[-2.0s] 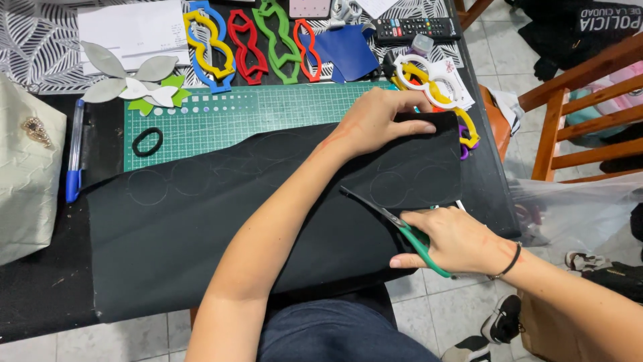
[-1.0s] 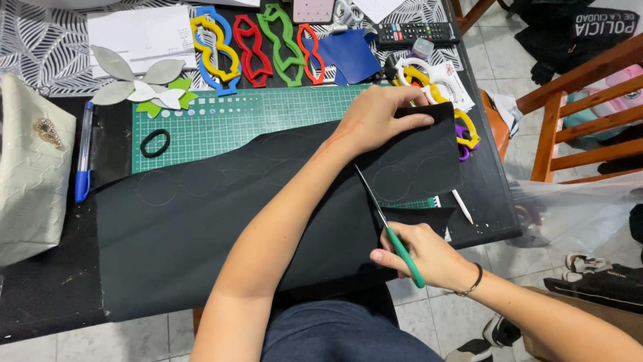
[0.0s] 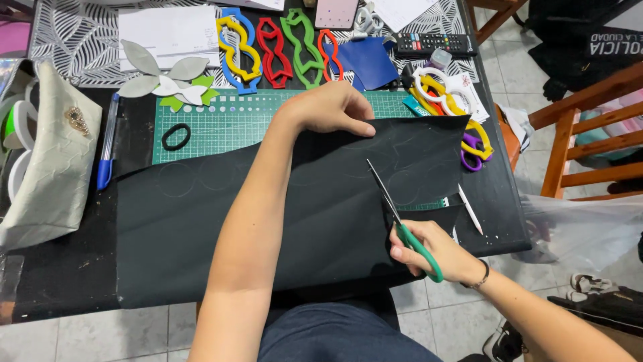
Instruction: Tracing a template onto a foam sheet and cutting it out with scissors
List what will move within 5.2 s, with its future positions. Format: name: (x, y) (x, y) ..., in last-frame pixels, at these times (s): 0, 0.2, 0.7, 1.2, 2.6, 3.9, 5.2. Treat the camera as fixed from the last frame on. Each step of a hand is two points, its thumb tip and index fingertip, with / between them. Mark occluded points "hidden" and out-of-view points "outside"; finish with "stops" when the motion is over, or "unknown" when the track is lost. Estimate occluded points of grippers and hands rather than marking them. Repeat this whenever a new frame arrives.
green-handled scissors: (401, 225) (399, 220) (412, 215) (410, 188) (385, 179) (354, 185) (322, 204)
large black foam sheet: (291, 216) (291, 216) (286, 220) (283, 219) (271, 219) (259, 223) (267, 220)
left hand: (371, 135)/(373, 131) (370, 134)/(373, 131) (370, 137)/(372, 132) (371, 135)/(363, 137) (351, 134)/(332, 138) (301, 146)/(279, 151) (303, 144)/(307, 137)
right hand: (387, 253)/(400, 255) (387, 245)/(399, 249) (408, 247)/(423, 238) (429, 220)/(433, 204) (409, 213)/(417, 187) (374, 220)/(387, 186) (316, 243)/(340, 217)

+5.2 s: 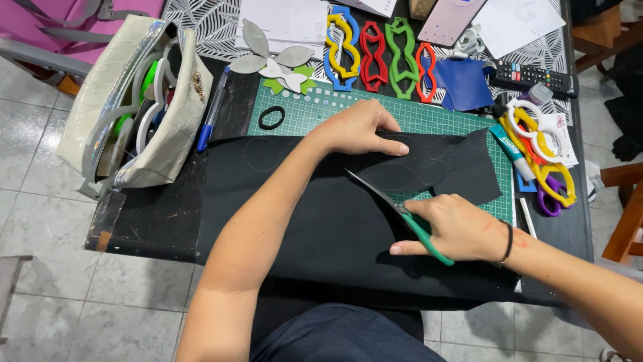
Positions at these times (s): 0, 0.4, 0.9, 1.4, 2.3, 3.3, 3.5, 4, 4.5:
green-handled scissors: (405, 214) (403, 214) (397, 209) (403, 205) (386, 183) (370, 174) (370, 171) (357, 169) (341, 174)
large black foam sheet: (342, 216) (342, 216) (342, 216) (345, 219) (342, 222) (328, 219) stops
left hand: (397, 152)/(400, 146) (396, 148)/(397, 145) (398, 149)/(399, 145) (380, 142)/(379, 140) (375, 142)/(377, 141) (327, 145)/(332, 144) stops
right hand: (393, 251)/(419, 231) (391, 249)/(418, 231) (382, 244)/(411, 226) (399, 237)/(420, 229) (393, 222)/(407, 198) (380, 206)/(391, 190) (384, 210)/(395, 185) (375, 207)/(384, 181) (353, 209)/(370, 184)

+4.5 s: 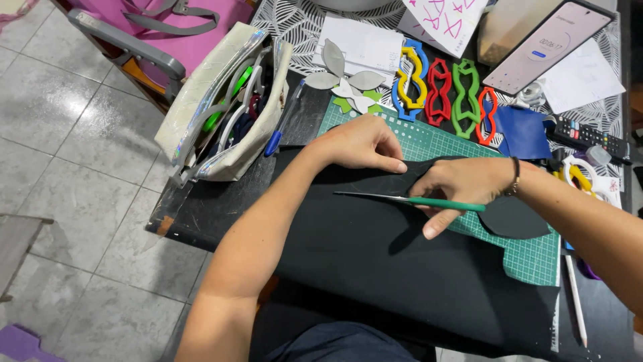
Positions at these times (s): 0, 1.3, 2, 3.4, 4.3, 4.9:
green-handled scissors: (412, 200) (395, 212) (382, 218) (371, 217) (412, 231) (395, 261)
large black foam sheet: (387, 243) (399, 247) (398, 254) (399, 263) (403, 280) (405, 295)
left hand: (401, 167)/(406, 167) (349, 145)/(310, 87) (308, 205)/(288, 168) (317, 209)/(307, 217) (317, 213)/(294, 218) (313, 201)/(327, 186)
right hand: (421, 237)/(439, 216) (407, 258)/(414, 224) (392, 261)/(382, 231) (380, 261)/(370, 230) (412, 288)/(435, 232) (382, 306)/(405, 266)

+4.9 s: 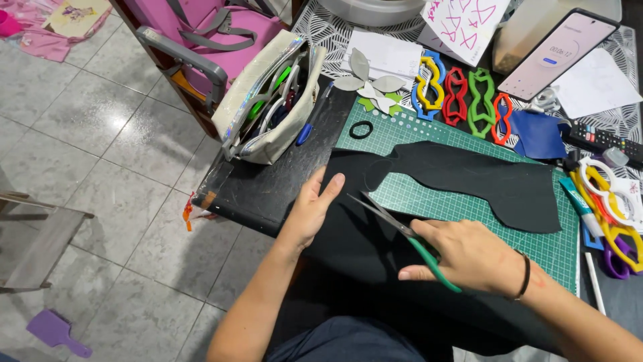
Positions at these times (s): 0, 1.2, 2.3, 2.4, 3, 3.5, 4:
green-handled scissors: (413, 238) (379, 238) (382, 227) (382, 227) (384, 220) (394, 211) (518, 234)
large black foam sheet: (422, 271) (443, 280) (449, 269) (449, 270) (453, 274) (457, 275) (417, 281)
left hand: (341, 176)/(352, 166) (355, 190)/(360, 196) (362, 197)/(368, 201) (361, 197)/(368, 197) (357, 197)/(366, 186) (343, 194)/(351, 177) (321, 212)/(322, 197)
right hand: (400, 277)/(422, 245) (354, 258)/(369, 261) (356, 244)/(369, 249) (356, 245)/(368, 248) (359, 240)/(369, 244) (366, 243)/(383, 236) (548, 265)/(529, 231)

